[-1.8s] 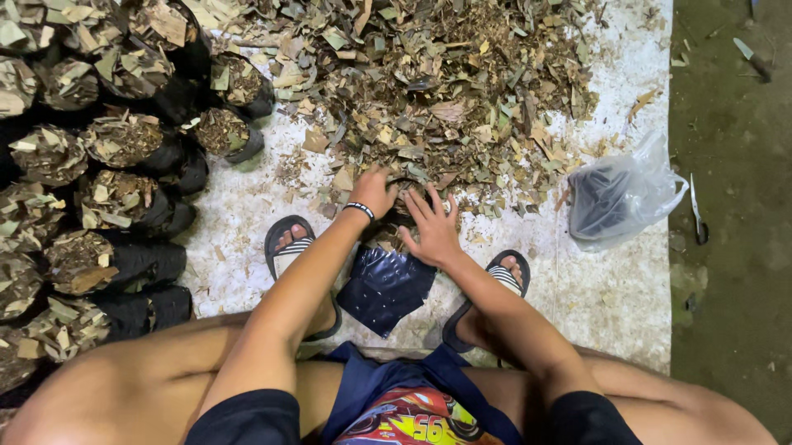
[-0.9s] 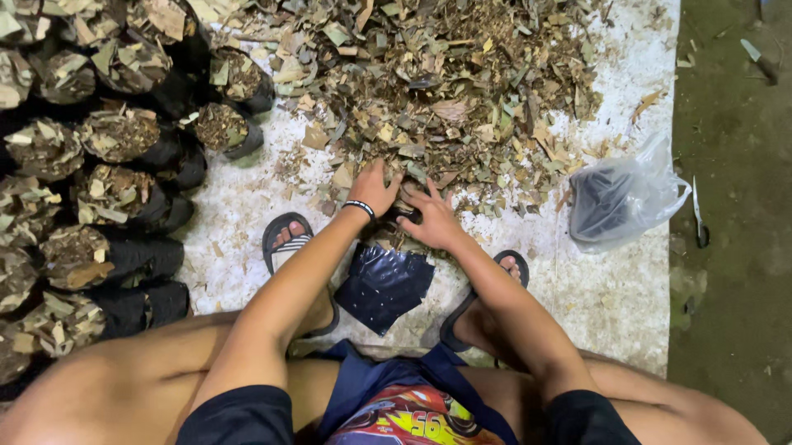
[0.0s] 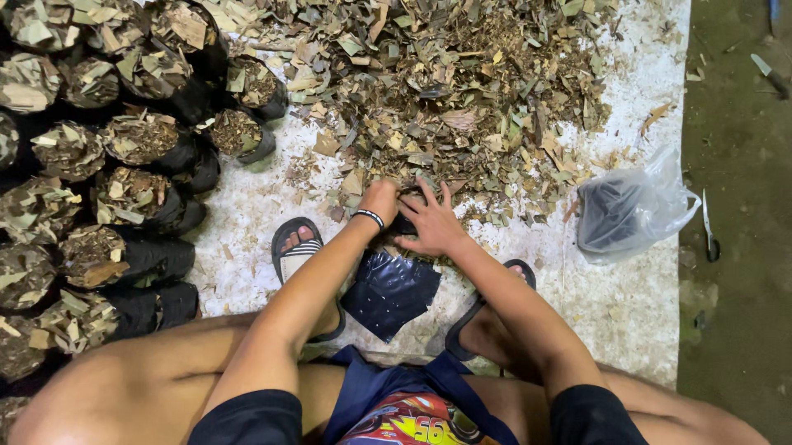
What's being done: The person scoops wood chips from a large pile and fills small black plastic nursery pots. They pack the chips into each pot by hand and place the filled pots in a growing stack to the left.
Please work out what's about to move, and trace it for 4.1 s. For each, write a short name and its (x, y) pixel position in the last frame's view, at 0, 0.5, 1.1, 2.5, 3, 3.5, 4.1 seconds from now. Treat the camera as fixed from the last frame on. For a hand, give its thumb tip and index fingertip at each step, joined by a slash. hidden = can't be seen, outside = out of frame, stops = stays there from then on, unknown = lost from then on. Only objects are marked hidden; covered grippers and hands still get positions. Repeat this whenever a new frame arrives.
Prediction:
small black plastic nursery pot: (407, 210) (412, 215) (409, 212) (413, 212) (413, 209) (419, 206) (422, 203)
left hand: (394, 197)/(399, 191) (408, 198)/(393, 183) (399, 198)/(395, 199) (401, 194)/(393, 188) (404, 205)/(384, 189) (400, 198)/(400, 173) (400, 202)/(413, 192)
right hand: (397, 242)/(401, 201) (408, 234)/(420, 191) (408, 248)/(402, 209) (435, 202)/(436, 202) (418, 231)/(405, 204) (450, 183)/(443, 171) (457, 190)/(448, 171)

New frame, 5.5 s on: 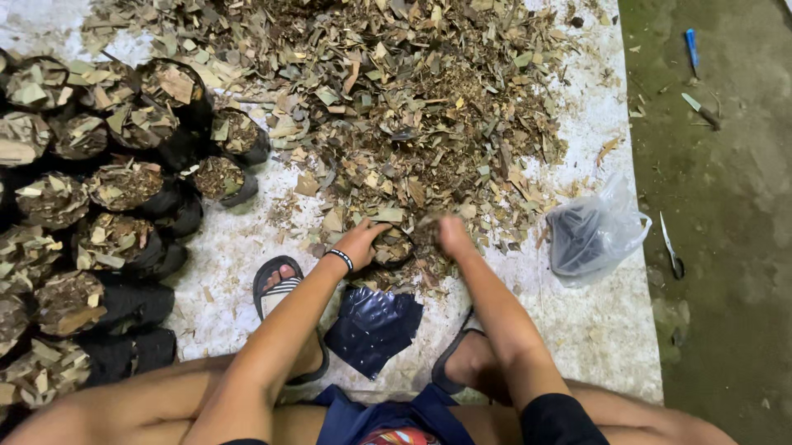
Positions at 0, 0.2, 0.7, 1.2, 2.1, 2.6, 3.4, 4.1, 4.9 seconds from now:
small black plastic nursery pot: (391, 247) (392, 246) (391, 243) (384, 247) (387, 240) (382, 242) (379, 247) (375, 246) (380, 254)
left hand: (368, 247)/(389, 224) (369, 245)/(389, 220) (375, 250)/(382, 220) (371, 251)/(384, 214) (372, 244)/(367, 241) (371, 243)/(363, 247) stops
right hand: (442, 228)/(427, 216) (443, 216)/(448, 202) (399, 241)/(398, 227) (388, 257)/(384, 228) (388, 266)/(385, 244) (395, 246)/(389, 220) (397, 251)/(375, 245) (390, 246)/(384, 240) (406, 282)/(381, 254)

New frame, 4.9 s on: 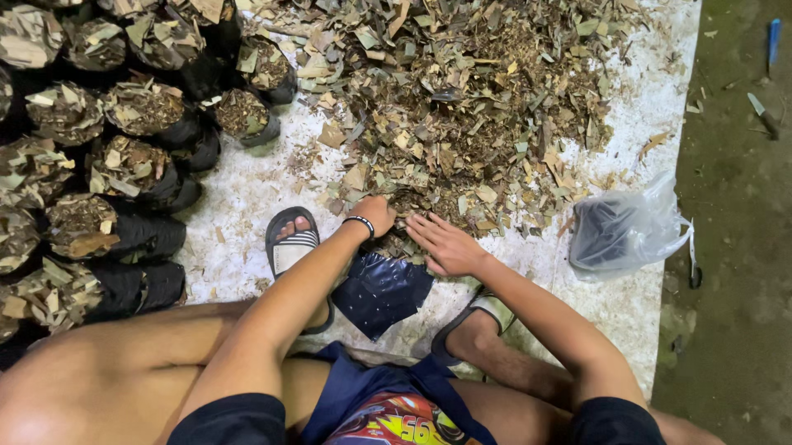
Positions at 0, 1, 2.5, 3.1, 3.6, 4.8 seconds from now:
small black plastic nursery pot: (405, 225) (403, 221) (404, 219) (413, 222) (418, 213) (410, 210)
left hand: (392, 211)/(383, 213) (393, 216)/(382, 213) (398, 200)/(389, 189) (405, 209)/(395, 199) (411, 195)/(410, 189) (394, 205)/(389, 200)
right hand: (428, 257)/(409, 225) (421, 223)/(410, 194) (407, 238)/(396, 227) (434, 211)/(433, 183) (411, 239)/(418, 207) (413, 231)/(408, 212)

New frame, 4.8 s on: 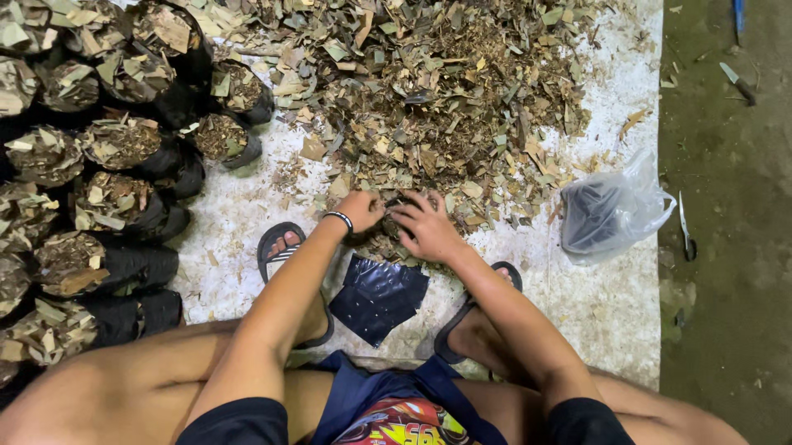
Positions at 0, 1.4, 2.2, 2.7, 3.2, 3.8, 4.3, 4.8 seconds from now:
small black plastic nursery pot: (397, 214) (408, 213) (414, 220) (404, 216) (401, 216) (403, 215) (400, 217) (401, 222)
left hand: (382, 210)/(378, 206) (399, 206)/(381, 196) (409, 205)/(417, 196) (398, 196)/(391, 193) (390, 206)/(390, 203) (398, 202)/(391, 194) (392, 200)/(390, 201) (396, 199)/(392, 190)
right hand: (401, 234)/(395, 215) (430, 216)/(431, 197) (390, 234)/(411, 206) (415, 231)/(412, 207) (405, 238)/(397, 211) (418, 224)/(415, 201) (405, 239)/(396, 206) (402, 222)/(401, 209)

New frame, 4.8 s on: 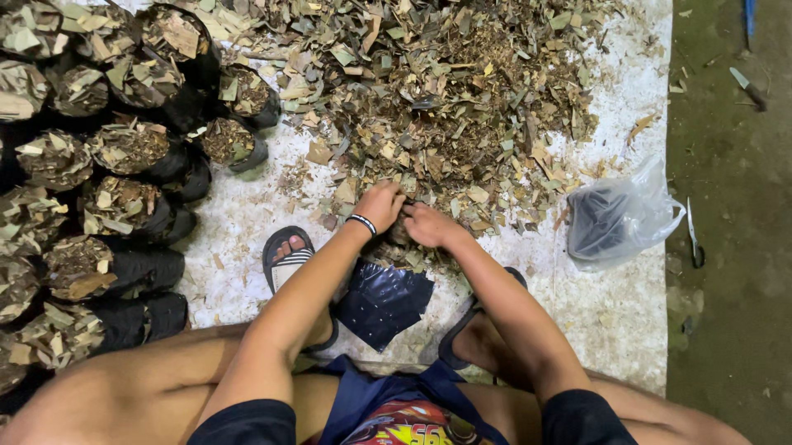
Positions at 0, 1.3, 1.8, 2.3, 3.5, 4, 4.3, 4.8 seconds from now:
left hand: (400, 197)/(397, 187) (384, 196)/(379, 191) (390, 206)/(381, 198) (390, 194)/(389, 195) (393, 197)/(392, 198) (385, 203)/(383, 198) (388, 202)/(387, 202) (400, 202)/(393, 189)
right hand: (406, 220)/(405, 207) (416, 224)/(410, 203) (405, 237)/(394, 211) (395, 233)/(394, 209) (403, 225)/(399, 210) (414, 227)/(399, 204) (404, 236)/(391, 220) (419, 229)/(407, 201)

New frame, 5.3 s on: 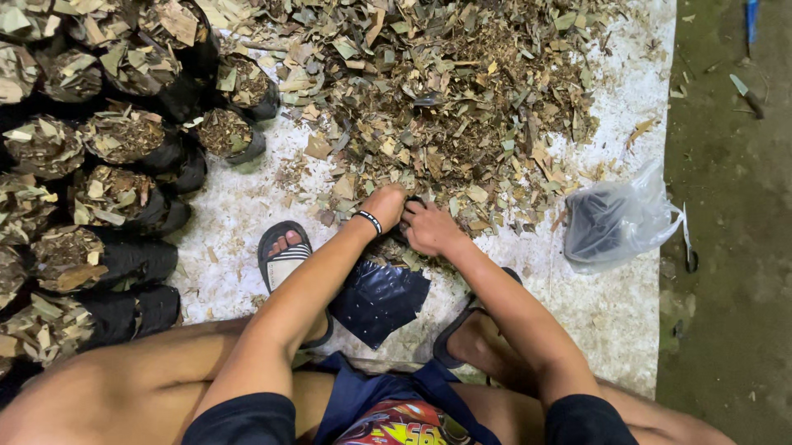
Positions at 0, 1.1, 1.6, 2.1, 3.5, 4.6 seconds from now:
left hand: (397, 201)/(400, 200) (401, 208)/(387, 209) (402, 205)/(396, 186) (407, 208)/(389, 178) (394, 208)/(397, 186) (395, 204)/(388, 206)
right hand: (410, 230)/(407, 216) (426, 216)/(416, 210) (432, 186)/(458, 148) (465, 191)/(470, 174) (409, 228)/(424, 168) (422, 227)/(401, 210)

